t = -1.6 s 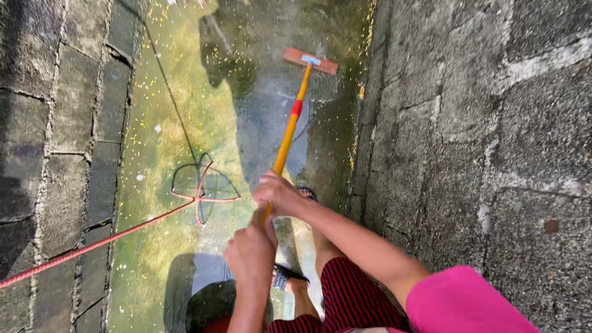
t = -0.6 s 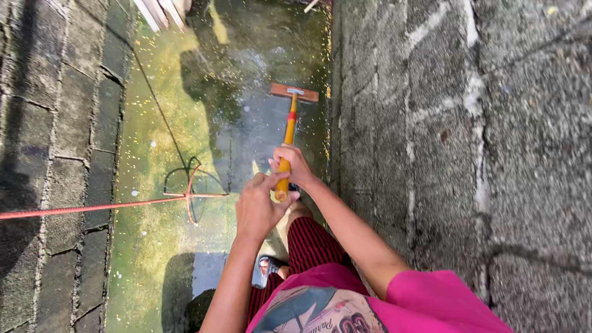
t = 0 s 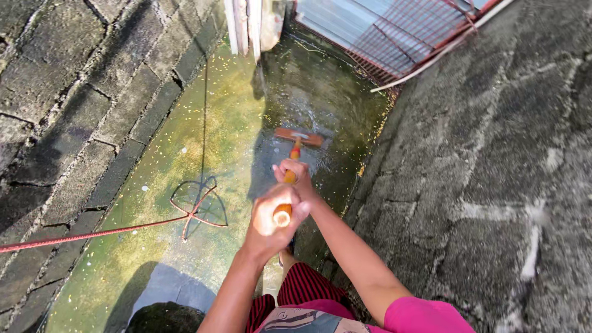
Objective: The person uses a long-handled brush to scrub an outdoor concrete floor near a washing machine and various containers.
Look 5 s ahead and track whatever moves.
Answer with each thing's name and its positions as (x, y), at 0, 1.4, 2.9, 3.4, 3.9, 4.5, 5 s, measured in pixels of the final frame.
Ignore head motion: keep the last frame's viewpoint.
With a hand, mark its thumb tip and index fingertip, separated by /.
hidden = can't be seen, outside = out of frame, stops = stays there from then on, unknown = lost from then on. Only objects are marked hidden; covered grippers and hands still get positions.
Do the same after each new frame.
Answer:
long-handled scrub brush with yellow pole: (294, 155) (206, 137) (221, 164) (248, 151) (268, 157) (292, 88) (294, 92)
left hand: (309, 205)/(293, 210) (224, 217)/(216, 202) (216, 258)/(209, 251) (234, 246)/(227, 236) (259, 244)/(252, 226) (276, 147)/(274, 136) (266, 158)/(264, 149)
right hand: (276, 168)/(287, 174) (220, 195)/(218, 191) (220, 221)/(220, 219) (238, 212)/(239, 209) (248, 208)/(256, 211) (272, 137)/(279, 130) (264, 148)/(270, 146)

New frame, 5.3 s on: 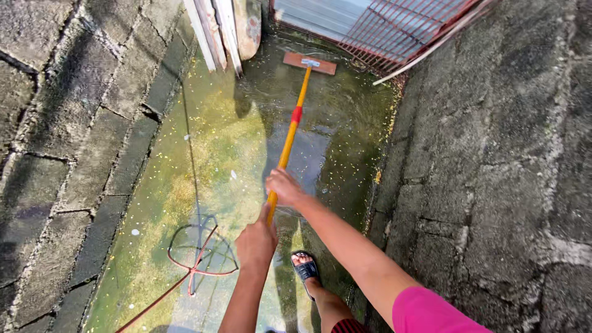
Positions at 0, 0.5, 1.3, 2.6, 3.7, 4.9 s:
long-handled scrub brush with yellow pole: (296, 118) (324, 232) (364, 232) outside outside (383, 232)
left hand: (271, 224)/(264, 205) outside outside outside outside (363, 326)/(354, 302)
right hand: (270, 197)/(273, 194) (274, 325)/(279, 323) (340, 313)/(344, 314) outside outside (350, 297)/(351, 289)

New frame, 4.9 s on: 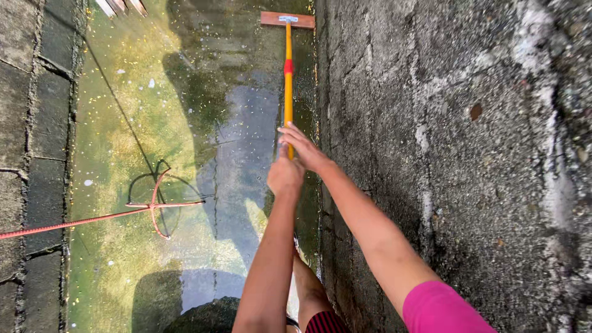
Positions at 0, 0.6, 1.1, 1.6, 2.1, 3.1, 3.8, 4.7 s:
long-handled scrub brush with yellow pole: (289, 70) (232, 198) (219, 77) (202, 196) (192, 131) (195, 206) (198, 240) (172, 123)
left hand: (297, 163)/(285, 148) outside/(224, 329) (237, 161)/(227, 152) outside/(192, 330) (235, 240)/(218, 218) (348, 314)/(330, 316) outside (221, 224)/(212, 215)
right hand: (289, 157)/(284, 145) (218, 321)/(231, 308) (244, 161)/(231, 144) (196, 299)/(206, 293) (221, 213)/(212, 201) (262, 249)/(269, 260) (245, 264)/(248, 266) (215, 183)/(226, 177)

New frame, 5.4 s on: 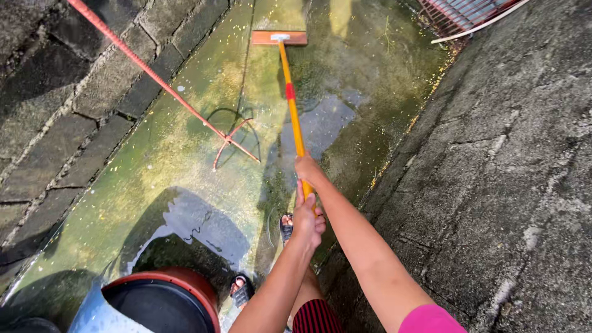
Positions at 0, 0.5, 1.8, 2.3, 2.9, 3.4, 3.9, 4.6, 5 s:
long-handled scrub brush with yellow pole: (290, 95) (281, 82) (307, 125) (324, 96) (315, 30) (317, 54) (299, 70) (324, 25) (345, 36)
left hand: (309, 200)/(297, 186) (295, 177)/(285, 164) (347, 173)/(327, 163) (366, 126)/(347, 129) (364, 62)/(340, 74) (357, 93)/(333, 90) (344, 117)/(335, 109) (364, 69)/(333, 64) (375, 84)/(346, 75)
right hand: (295, 159)/(301, 158) (281, 139)/(289, 137) (403, 211)/(403, 192) (441, 166)/(439, 145) (457, 50)/(451, 36) (441, 91)/(441, 92) (414, 120)/(412, 119) (439, 65)/(441, 64) (452, 92)/(453, 90)

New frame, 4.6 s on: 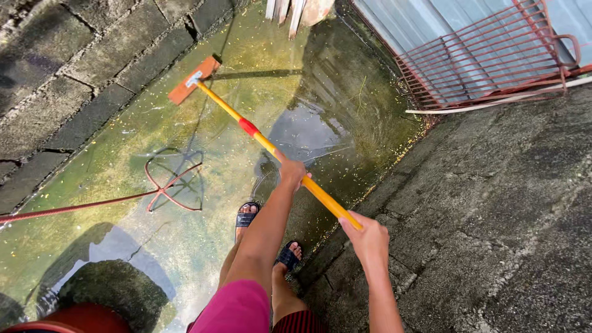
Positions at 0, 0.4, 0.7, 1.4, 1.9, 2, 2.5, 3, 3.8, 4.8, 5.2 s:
long-handled scrub brush with yellow pole: (251, 130) (274, 141) (263, 104) (305, 108) (292, 101) (302, 102) (298, 73) (305, 45) (239, 53) (238, 56) (287, 39)
left hand: (300, 166)/(271, 153) (310, 183)/(283, 166) (299, 146)/(279, 135) (336, 155)/(311, 139) (325, 132)/(301, 121) (337, 136)/(311, 129) (354, 78)/(346, 85) (340, 36)/(320, 61) (299, 45)/(277, 65) (293, 48)/(275, 68) outside/(327, 28)
right hand: (340, 221)/(349, 213) (354, 245)/(362, 235) (339, 201)/(346, 192) (379, 206)/(382, 198) (376, 189)/(380, 176) (407, 186)/(410, 171) (464, 68)/(460, 52) outside (383, 17)/(365, 6) (371, 8)/(351, 0) outside

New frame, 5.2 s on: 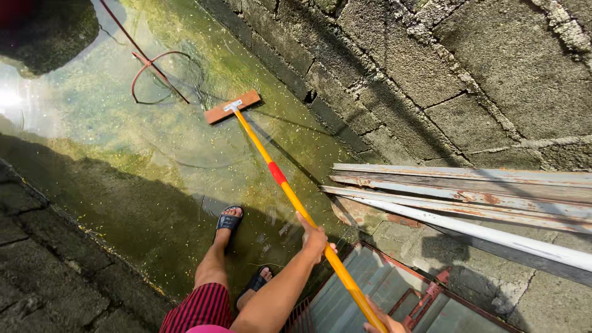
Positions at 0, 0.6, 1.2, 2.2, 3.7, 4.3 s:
long-handled scrub brush with yellow pole: (278, 176) (176, 212) (92, 165) outside outside outside
left hand: (321, 227)/(296, 216) (239, 241)/(213, 232) (167, 203)/(134, 186) outside (61, 226)/(45, 211) (0, 111)/(9, 117)
right hand: (361, 316)/(363, 292) (280, 310)/(279, 286) (156, 274)/(164, 250) outside (69, 204)/(65, 199) (2, 119)/(13, 114)

